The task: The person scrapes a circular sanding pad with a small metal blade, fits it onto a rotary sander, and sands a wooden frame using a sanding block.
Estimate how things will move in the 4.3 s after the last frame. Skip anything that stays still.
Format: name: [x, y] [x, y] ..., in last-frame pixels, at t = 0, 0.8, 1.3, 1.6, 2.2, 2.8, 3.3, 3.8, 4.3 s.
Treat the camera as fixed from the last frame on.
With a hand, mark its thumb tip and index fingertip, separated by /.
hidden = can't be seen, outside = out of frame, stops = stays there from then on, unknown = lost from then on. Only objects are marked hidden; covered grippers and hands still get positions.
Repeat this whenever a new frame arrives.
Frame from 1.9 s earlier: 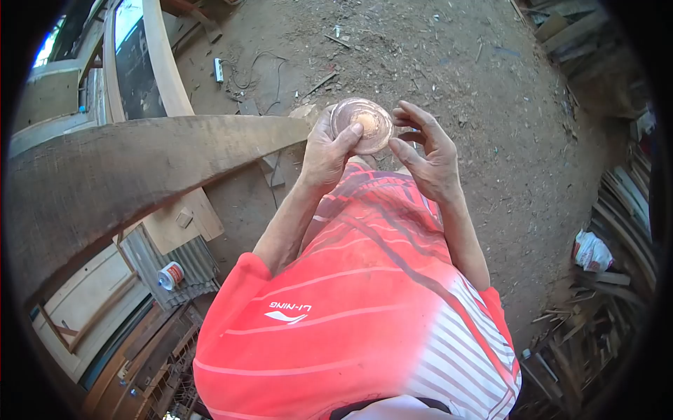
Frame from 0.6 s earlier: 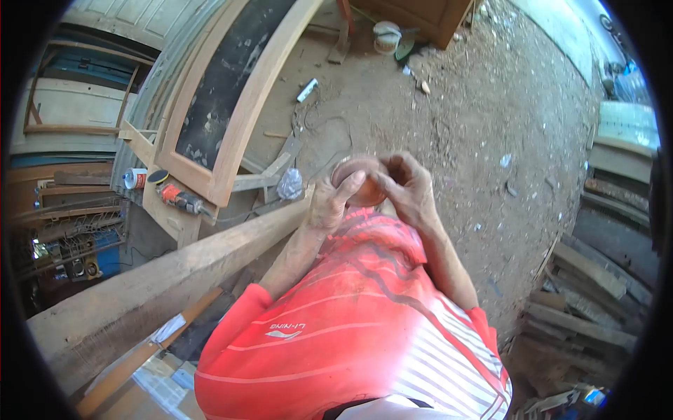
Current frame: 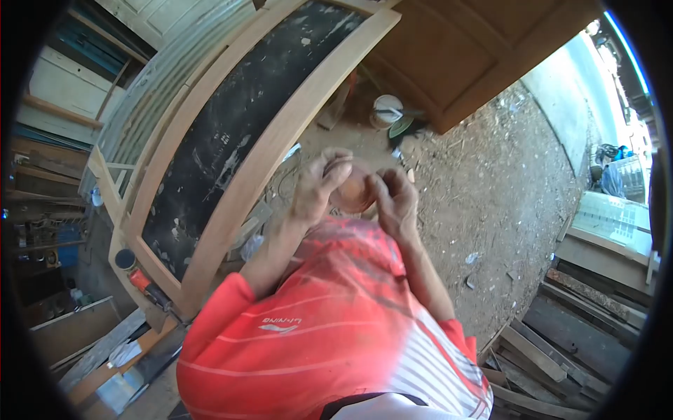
round reddish sanding pad: [352, 186] [339, 42] [346, 26] [369, 13] [376, 17] stops
small metal scraper blade: hidden outside outside [390, 3] [401, 25] [393, 28] [394, 22] [396, 14] [400, 20]
left hand: [344, 168]/[351, 159] [331, 38]/[328, 38] [341, 21]/[335, 22] [366, 10]/[358, 5] [384, 27]/[372, 7] stops
right hand: [370, 178]/[374, 182] outside outside [407, 4]/[403, 9] [410, 31]/[410, 29] [405, 37]/[398, 24] [407, 32]/[401, 22] [408, 21]/[403, 13] [408, 26]/[405, 20]

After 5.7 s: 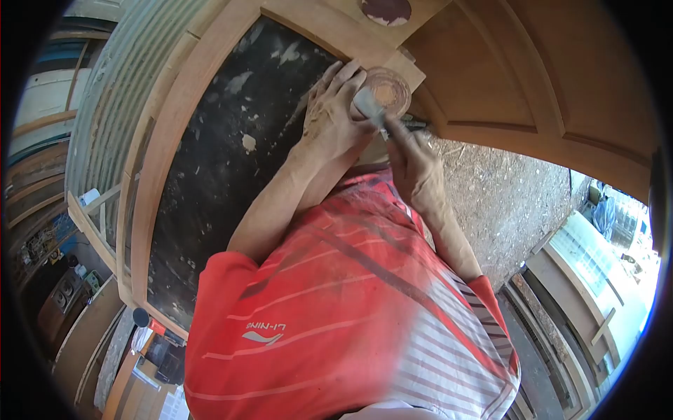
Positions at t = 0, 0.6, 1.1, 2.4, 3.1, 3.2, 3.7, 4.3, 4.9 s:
round reddish sanding pad: [383, 94] [382, 96] [382, 97] [368, 102] stops
small metal scraper blade: [374, 111] [413, 110] [397, 121] [411, 107] [383, 128] [383, 127] stops
left hand: [376, 118]/[363, 71] [380, 116]/[364, 70] [379, 118]/[366, 71] [372, 127]/[368, 89] stops
right hand: [394, 142]/[392, 111] [421, 138]/[422, 120] [411, 149]/[411, 130] [411, 132]/[417, 106] [389, 158]/[392, 128] [392, 160]/[394, 129] [383, 157]/[393, 130] stops

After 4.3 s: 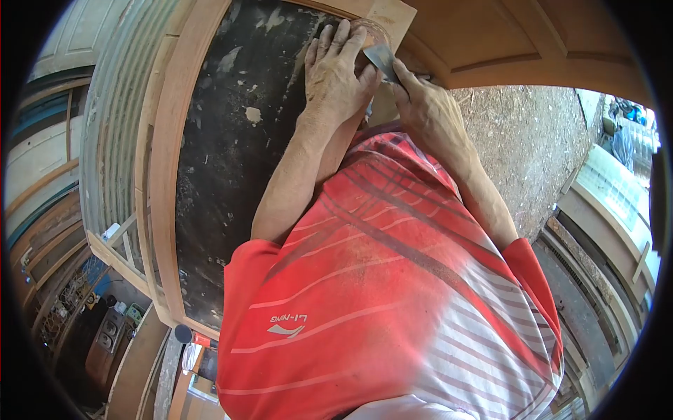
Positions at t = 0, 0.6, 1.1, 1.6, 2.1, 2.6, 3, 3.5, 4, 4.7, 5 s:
right hand: [397, 87]/[399, 63] [392, 89]/[396, 68] [392, 89]/[398, 62] [388, 94]/[395, 58] [386, 89]/[388, 54] [394, 88]/[396, 61] [395, 87]/[398, 60] [399, 80]/[395, 56] [393, 75]/[395, 54] [399, 73]/[397, 50] [398, 71]/[396, 50]

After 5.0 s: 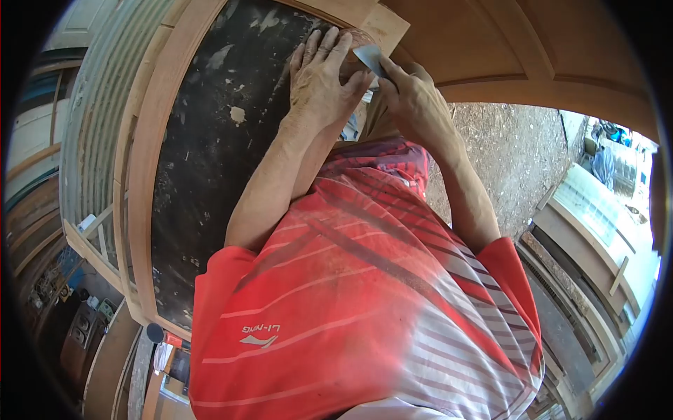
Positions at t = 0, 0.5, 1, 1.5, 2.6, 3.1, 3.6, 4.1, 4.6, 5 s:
round reddish sanding pad: [355, 51] [355, 53] [352, 52] [348, 65] [351, 70] [356, 76] [355, 76] [356, 76] [359, 75] [362, 73]
small metal scraper blade: [374, 63] [376, 71] [374, 75] [372, 83] [360, 87] [370, 81] [366, 81] [395, 95] [388, 77] [381, 65]
left hand: [364, 76]/[346, 35] [365, 76]/[347, 34] [367, 76]/[344, 33] [358, 92]/[346, 50] [354, 96]/[348, 57] [357, 104]/[348, 58] [354, 102]/[333, 51] [371, 94]/[337, 41] [377, 92]/[339, 42] [373, 93]/[343, 40]
right hand: [385, 83]/[385, 62] [386, 89]/[386, 67] [387, 88]/[385, 67] [385, 108]/[381, 82] [376, 111]/[373, 85] [378, 107]/[375, 80] [377, 107]/[373, 80] [409, 119]/[401, 97] [401, 102]/[394, 84] [393, 94]/[384, 66]

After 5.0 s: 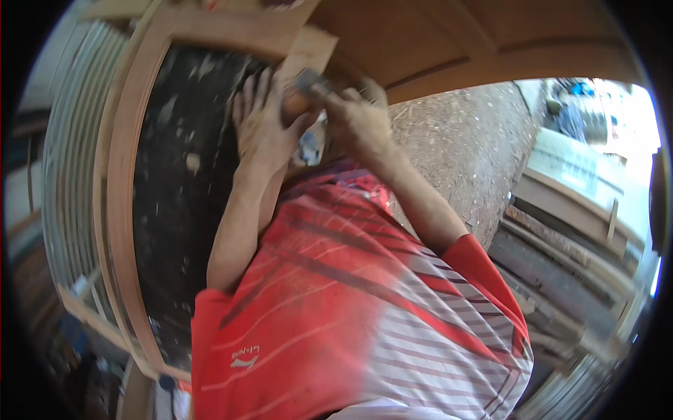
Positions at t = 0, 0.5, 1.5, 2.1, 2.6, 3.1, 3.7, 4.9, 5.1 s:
small metal scraper blade: [313, 87] [317, 92] [312, 89] [311, 92] [317, 82] [332, 74] [326, 83] stops
left hand: [312, 116]/[274, 71] [295, 119]/[271, 75] [296, 118]/[268, 81] [293, 116]/[267, 81] [296, 111]/[267, 78] [295, 116]/[262, 82] stops
right hand: [330, 112]/[316, 88] [329, 128]/[321, 94] [329, 125]/[331, 91] [325, 124]/[331, 92] [331, 115]/[335, 96] [343, 120]/[346, 101] [336, 127]/[336, 106] [338, 125]/[336, 100] [335, 122]/[334, 100]

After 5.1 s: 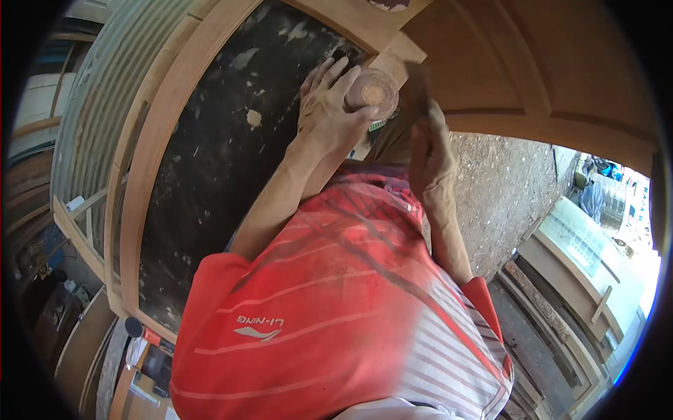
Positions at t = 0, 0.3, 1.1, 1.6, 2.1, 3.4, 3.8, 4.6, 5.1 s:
small metal scraper blade: [419, 90] [421, 91] [412, 93] [401, 90] [396, 92] [399, 95] [412, 92] [410, 96] [413, 102]
right hand: [413, 130]/[418, 110] [415, 126]/[421, 105] [412, 125]/[416, 108] [406, 125]/[411, 110] [403, 121]/[409, 102] [406, 115]/[409, 113] [409, 121]/[413, 111] [408, 124]/[411, 115] [414, 124]/[415, 126]

